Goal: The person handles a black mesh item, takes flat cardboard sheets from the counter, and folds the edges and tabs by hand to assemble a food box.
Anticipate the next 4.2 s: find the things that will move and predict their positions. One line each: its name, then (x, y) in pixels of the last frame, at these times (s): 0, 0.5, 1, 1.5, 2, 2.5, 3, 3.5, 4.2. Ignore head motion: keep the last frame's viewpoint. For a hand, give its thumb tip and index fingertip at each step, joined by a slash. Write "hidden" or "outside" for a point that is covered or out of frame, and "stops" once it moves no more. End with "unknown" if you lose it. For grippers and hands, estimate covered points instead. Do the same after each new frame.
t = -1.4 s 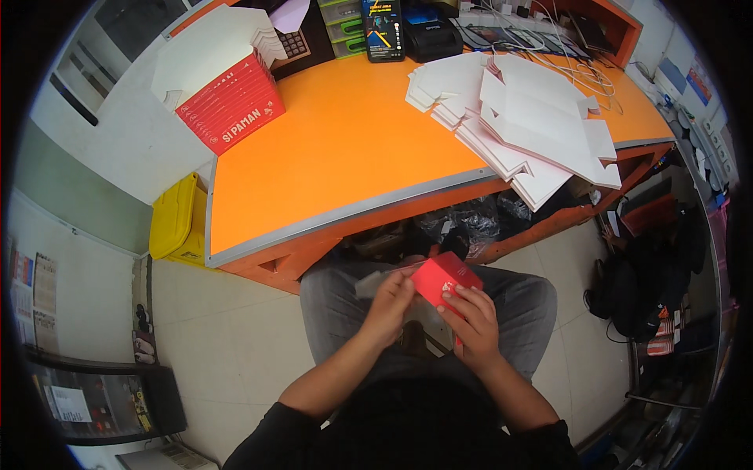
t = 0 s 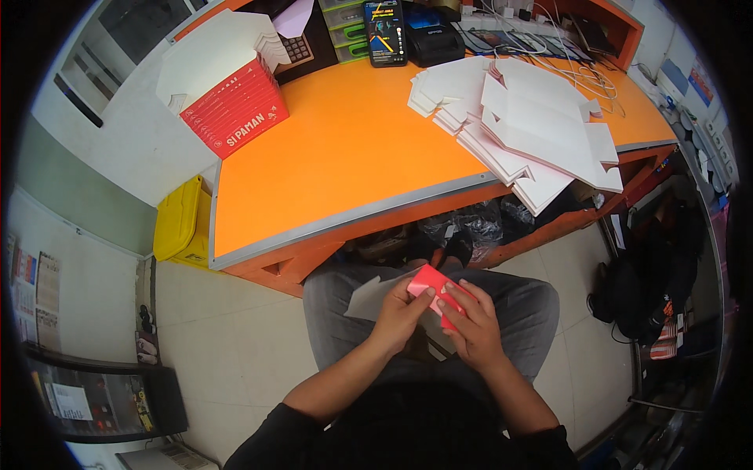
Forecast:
red and white cardboard food box: (428, 294) (431, 299) (429, 300) (431, 295) (435, 296) (440, 301) (443, 329) (445, 332) (443, 314)
left hand: (430, 288)/(436, 280) (429, 291)/(439, 282) (423, 281)/(436, 267) (425, 278)/(436, 266) (434, 294)/(444, 282) (443, 306)/(451, 297) (444, 332)/(450, 327) (440, 339)/(445, 322) (435, 305)/(437, 298)
right hand: (439, 334)/(438, 302) (441, 342)/(438, 310) (436, 355)/(428, 326) (438, 345)/(431, 314) (440, 330)/(443, 300) (472, 312)/(472, 287) (466, 325)/(456, 308) (460, 326)/(457, 306) (437, 355)/(455, 295)

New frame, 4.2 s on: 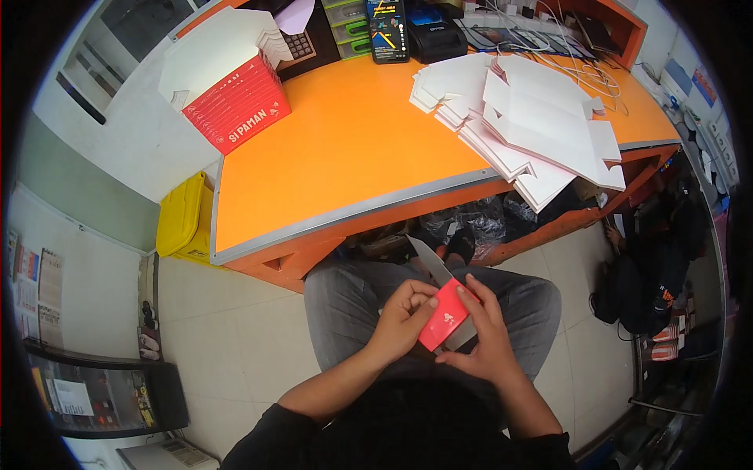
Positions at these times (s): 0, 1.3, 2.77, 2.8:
red and white cardboard food box: (444, 311) (335, 188) (180, 46) (178, 46)
left hand: (435, 302)/(437, 294) (326, 302)/(317, 246) (141, 100)/(157, 90) (139, 95)/(154, 89)
right hand: (436, 352)/(456, 292) (412, 242)/(420, 134) (239, 22)/outside (232, 19)/(245, 6)

